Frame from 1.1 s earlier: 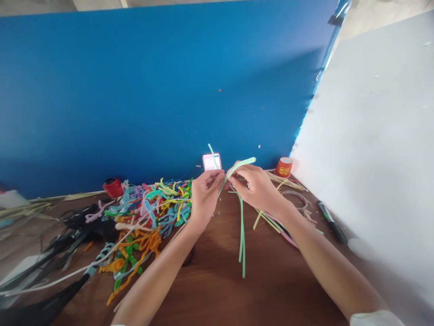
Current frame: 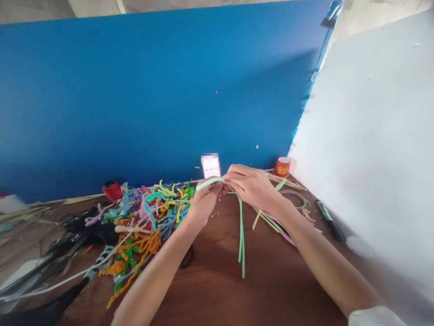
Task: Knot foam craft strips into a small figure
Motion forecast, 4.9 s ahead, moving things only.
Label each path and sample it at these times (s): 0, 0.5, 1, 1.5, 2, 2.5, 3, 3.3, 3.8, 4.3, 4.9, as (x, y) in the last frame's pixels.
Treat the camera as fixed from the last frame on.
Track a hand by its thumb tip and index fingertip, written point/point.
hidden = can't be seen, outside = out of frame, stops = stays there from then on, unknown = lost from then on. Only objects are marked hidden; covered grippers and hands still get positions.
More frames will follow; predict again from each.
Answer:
bunch of mint green craft strips: (222, 179) (229, 181) (232, 179) (227, 179) (232, 182) (227, 181) (227, 181) (226, 180) (223, 185) (225, 181) (216, 182)
left hand: (228, 180)/(227, 189) (234, 180)/(232, 193) (230, 185)/(233, 180) (228, 181)/(230, 189) (235, 182)/(233, 192) (231, 178)/(230, 188) (229, 180)/(228, 187) (231, 179)/(226, 186) (231, 179)/(230, 182) (241, 190)/(237, 182) (234, 189)/(229, 187)
right hand: (229, 180)/(225, 187) (235, 184)/(231, 192) (233, 180)/(232, 181) (230, 181)/(227, 185) (234, 185)/(235, 182) (232, 185)/(231, 188) (229, 184)/(227, 191) (229, 182)/(228, 189) (231, 180)/(227, 188) (238, 186)/(230, 193) (226, 195)/(226, 195)

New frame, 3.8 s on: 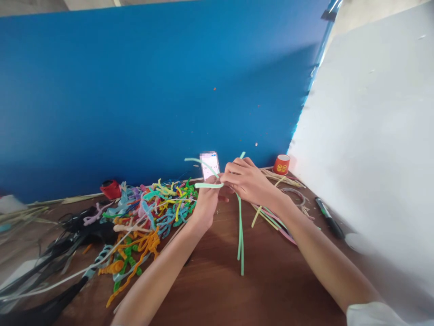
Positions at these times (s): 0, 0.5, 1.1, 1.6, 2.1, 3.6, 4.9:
bunch of mint green craft strips: (220, 183) (223, 179) (214, 180) (213, 180) (243, 214) (237, 210) (237, 209)
left hand: (229, 177)/(228, 180) (238, 188)/(235, 180) (231, 187)/(226, 185) (226, 186)/(218, 188) (252, 231)/(241, 226) (255, 237)/(233, 233) (254, 238)/(234, 234)
right hand: (229, 178)/(225, 186) (236, 184)/(228, 191) (224, 193)/(224, 193) (233, 172)/(229, 166) (259, 172)/(246, 181) (230, 184)/(235, 182) (242, 169)/(241, 167)

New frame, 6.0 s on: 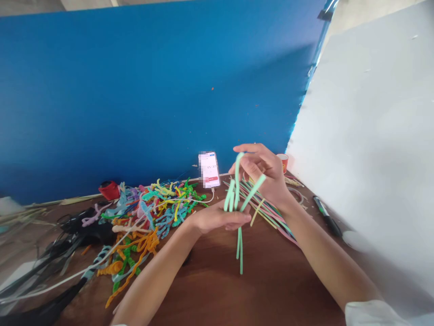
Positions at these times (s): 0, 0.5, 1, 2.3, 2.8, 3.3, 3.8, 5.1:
bunch of mint green craft strips: (234, 197) (201, 183) (197, 183) (200, 187) (216, 188) (221, 187) hidden (215, 171)
left hand: (255, 218)/(237, 223) (213, 168)/(217, 183) (204, 166)/(206, 190) (190, 165)/(191, 181) (223, 188)/(228, 184) (215, 193)/(217, 192) (220, 191)/(220, 194) (213, 172)/(206, 188)
right hand: (241, 161)/(234, 153) (223, 179)/(221, 180) (213, 194)/(218, 203) (215, 192)/(219, 195) (223, 190)/(226, 192) (227, 187)/(228, 191) (228, 185)/(228, 194) (233, 181)/(232, 183)

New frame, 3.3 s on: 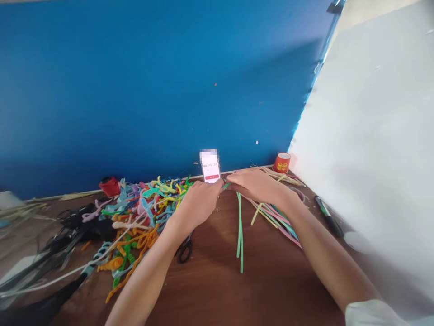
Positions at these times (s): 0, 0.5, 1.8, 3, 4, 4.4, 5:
bunch of mint green craft strips: (223, 186) hidden (218, 169) (207, 166) (210, 169) (204, 167) (199, 167)
single mint green craft strip: (241, 223) (241, 223) (241, 223) (234, 198) (228, 174) (223, 175) (227, 157)
left hand: (217, 191)/(219, 190) (223, 189)/(222, 193) (216, 170)/(209, 186) (212, 169)/(215, 174) (226, 175)/(221, 173) (208, 161)/(214, 173) (205, 160)/(209, 170)
right hand: (230, 185)/(230, 190) (231, 183)/(230, 192) (236, 179)/(235, 182) (238, 200)/(237, 205) (224, 178)/(232, 185) (225, 179)/(235, 186) (241, 155)/(244, 159)

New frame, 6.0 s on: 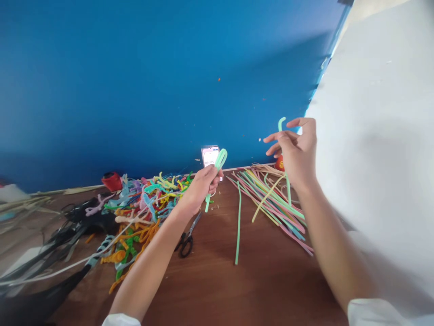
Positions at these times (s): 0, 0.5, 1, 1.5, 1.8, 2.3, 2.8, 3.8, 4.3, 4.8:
single mint green craft strip: (286, 168) (263, 157) (237, 172) (237, 173) (239, 175) (244, 179) (254, 177) (253, 178) (244, 178) (265, 187)
left hand: (219, 167)/(221, 178) (221, 169)/(219, 180) (218, 162)/(219, 184) (216, 164)/(214, 185) (214, 162)/(216, 185) (214, 158)/(208, 180) (218, 166)/(205, 185) (217, 160)/(211, 185) (218, 164)/(211, 185) (217, 162)/(214, 181)
right hand: (279, 134)/(285, 127) (250, 149)/(244, 149) (231, 173)/(219, 172) (232, 167)/(222, 166) (225, 172)/(221, 170) (226, 178)/(221, 178) (230, 175)/(226, 177) (228, 176)/(222, 178) (220, 179)/(220, 174) (227, 172)/(221, 176)

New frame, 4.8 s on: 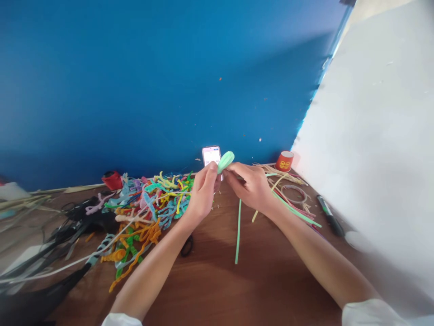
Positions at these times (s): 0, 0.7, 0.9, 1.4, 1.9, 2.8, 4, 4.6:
bunch of mint green craft strips: (222, 165) (225, 162) (223, 161) (220, 161) (221, 160) (224, 164) (232, 177) (231, 177)
single mint green craft strip: (266, 188) (268, 189) (269, 190) (269, 192) (260, 187) (247, 178) (250, 183) (250, 183)
left hand: (218, 162)/(215, 182) (221, 169)/(223, 170) (220, 167)/(220, 170) (219, 165)/(219, 166) (218, 165)/(215, 175) (224, 165)/(214, 179) (236, 182)/(230, 189) (229, 170)/(233, 185)
right hand: (227, 173)/(222, 177) (228, 169)/(228, 171) (229, 170)/(226, 169) (223, 171)/(220, 172) unknown

